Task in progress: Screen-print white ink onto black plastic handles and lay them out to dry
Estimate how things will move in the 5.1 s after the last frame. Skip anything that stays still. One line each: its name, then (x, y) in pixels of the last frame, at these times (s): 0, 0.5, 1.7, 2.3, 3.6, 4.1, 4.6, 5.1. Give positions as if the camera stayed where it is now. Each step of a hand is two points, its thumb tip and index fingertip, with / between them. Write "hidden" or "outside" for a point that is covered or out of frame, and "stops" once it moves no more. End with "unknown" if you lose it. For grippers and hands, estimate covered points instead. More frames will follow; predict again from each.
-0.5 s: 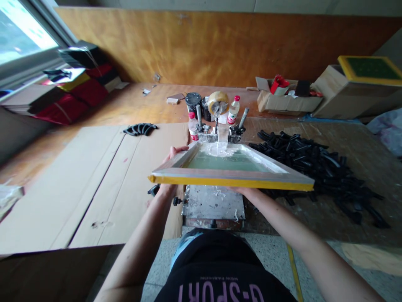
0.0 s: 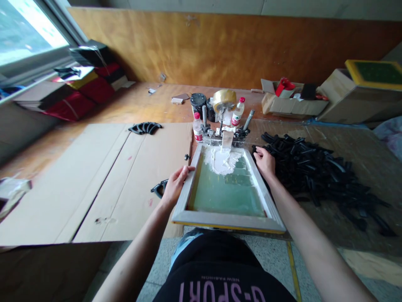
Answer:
screen printing frame: (226, 185) (222, 186) (242, 146) (223, 146) (228, 180) (222, 186) (222, 186) (230, 172)
small ink squeegee: (227, 140) (221, 163) (230, 133) (230, 133) (230, 133) (223, 157) (221, 171) (232, 130)
black plastic handle: hidden hidden (225, 171) (147, 203) (151, 197) stops
left hand: (189, 167)/(195, 169) (196, 182)/(194, 175) (185, 144)/(196, 146) (154, 200)/(161, 207) (184, 163)/(193, 165) (196, 183)/(194, 176) (196, 183)/(193, 175) (178, 154)/(191, 156)
right hand: (251, 154)/(251, 146) (225, 166)/(223, 167) (234, 169)/(235, 164) (261, 184)/(254, 181) (253, 154)/(250, 152) (223, 162)/(223, 162) (225, 172)/(221, 174) (252, 140)/(253, 135)

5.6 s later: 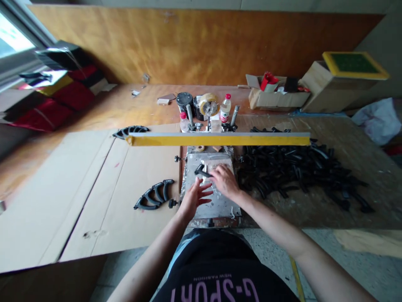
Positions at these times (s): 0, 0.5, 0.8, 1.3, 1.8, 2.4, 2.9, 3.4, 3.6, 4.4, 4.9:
screen printing frame: (219, 139) (219, 139) (219, 139) (219, 139) (216, 180) (213, 184) (214, 184) (224, 156) (227, 139) (203, 135) (203, 135)
small ink squeegee: (215, 125) (215, 125) (215, 125) (215, 125) (215, 125) (211, 170) (212, 160) (214, 129) stops
black plastic handle: (158, 192) (158, 192) (158, 192) (158, 192) (158, 192) (158, 192) (158, 192) (157, 192) (157, 192) (156, 191) (149, 192)
black plastic handle: (203, 173) (138, 217) (143, 208) (135, 212) stops
black plastic handle: hidden hidden (233, 169) (212, 169) hidden hidden hidden (217, 169) (215, 169) (136, 229) (119, 212)
left hand: (198, 175)/(204, 178) (141, 213)/(150, 220) (148, 198)/(150, 209) (163, 146)/(172, 153) (174, 170)/(182, 170) (188, 185)/(186, 178) (187, 184)/(184, 176) (163, 146)/(176, 148) (164, 144)/(177, 145) (130, 227)/(145, 231) (123, 211)/(126, 214)
right hand: (209, 180)/(209, 178) (260, 188)/(260, 185) (234, 173)/(232, 171) (210, 177)/(207, 169) (240, 148)/(240, 141) (218, 171)/(215, 173) (211, 164)/(208, 160) (235, 155)/(234, 150) (222, 170)/(220, 166) (152, 204)/(158, 198) (149, 206)/(149, 199)

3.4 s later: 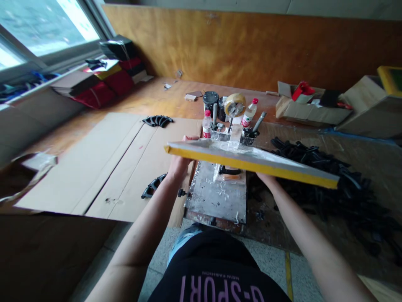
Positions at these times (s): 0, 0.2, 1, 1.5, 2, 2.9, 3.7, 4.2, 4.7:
screen printing frame: (242, 159) (248, 143) (224, 135) stops
black plastic handle: (170, 179) (170, 179) (169, 178) (163, 178) (163, 178) (163, 157) (161, 131) stops
black plastic handle: (163, 182) (163, 182) (163, 182) (163, 182) (160, 178) (158, 156) (156, 130) stops
black plastic handle: (155, 186) (155, 186) (155, 186) (155, 186) (152, 179) (150, 154) (151, 130) stops
black plastic handle: (147, 194) (147, 194) (147, 194) (147, 194) (144, 182) (142, 155) (145, 131) stops
black plastic handle: (229, 171) (228, 170) (146, 207) (136, 189) (136, 187) (134, 158) (139, 134) stops
left hand: (188, 137)/(198, 142) (189, 136)/(199, 139) (142, 203)/(153, 211) (138, 188)/(140, 191) (162, 184)/(155, 180) (158, 163)/(154, 158) (160, 136)/(154, 133) (160, 148)/(151, 142) unknown
right hand: (251, 161)/(251, 156) (235, 173)/(233, 169) (163, 189)/(169, 185) (161, 190)/(161, 183) (163, 190)/(161, 182) (169, 193)/(161, 184) (171, 194)/(163, 187) (160, 192)/(160, 189) (266, 193)/(258, 189)

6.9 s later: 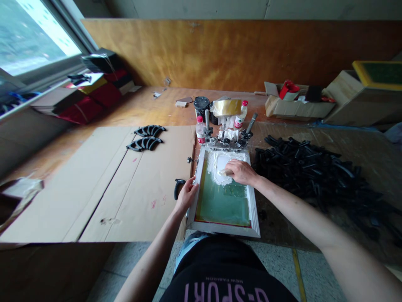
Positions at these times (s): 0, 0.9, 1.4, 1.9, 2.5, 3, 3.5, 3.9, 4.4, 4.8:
screen printing frame: (224, 190) (243, 149) (236, 148) (236, 148) (228, 189) (235, 172) (228, 187) (222, 191) (223, 191) (226, 191)
small ink squeegee: (225, 171) (231, 132) (231, 132) (231, 132) (231, 132) (231, 132) (231, 132) (228, 156) (224, 172) (230, 146)
black plastic handle: hidden (226, 174) (165, 187) (170, 191) stops
left hand: (198, 184)/(197, 179) (191, 154)/(199, 154) (175, 185)/(176, 195) (175, 164)/(179, 170) (189, 175)/(196, 175) (182, 156)/(193, 156) (188, 172)/(195, 174) (198, 188)/(195, 180) (197, 188)/(195, 180) (188, 178)/(194, 175)
right hand: (230, 174)/(227, 177) (231, 178)/(231, 172) (253, 184)/(252, 183) (239, 180)/(233, 175) (256, 165)/(251, 164) unknown

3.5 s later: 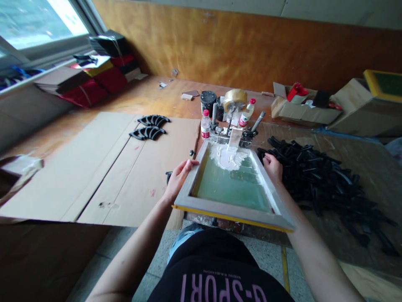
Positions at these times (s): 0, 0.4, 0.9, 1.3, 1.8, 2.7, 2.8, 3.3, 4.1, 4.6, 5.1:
screen printing frame: (231, 180) (223, 185) (223, 185) (228, 185) (249, 144) (249, 144) (249, 144) (240, 165) (223, 185) (225, 186) (250, 141)
small ink squeegee: (234, 138) (232, 152) (228, 166) (236, 141) (242, 130) (242, 130) (242, 130) (242, 130) (228, 171) (230, 155) (240, 129)
black plastic handle: hidden hidden hidden hidden (228, 169) (166, 183) (164, 183) (164, 183) (164, 183) (164, 183) hidden
black plastic handle: hidden hidden hidden hidden hidden (262, 169) (244, 169) hidden hidden hidden (228, 170)
left hand: (192, 162)/(198, 165) (199, 180)/(197, 172) (198, 180)/(196, 173) (191, 168)/(197, 167) (199, 151)/(208, 154) (167, 173)/(166, 182) (171, 160)/(173, 168) (189, 143)/(199, 148) (199, 179)/(197, 172) (199, 177)/(196, 170) (190, 134)/(200, 135)

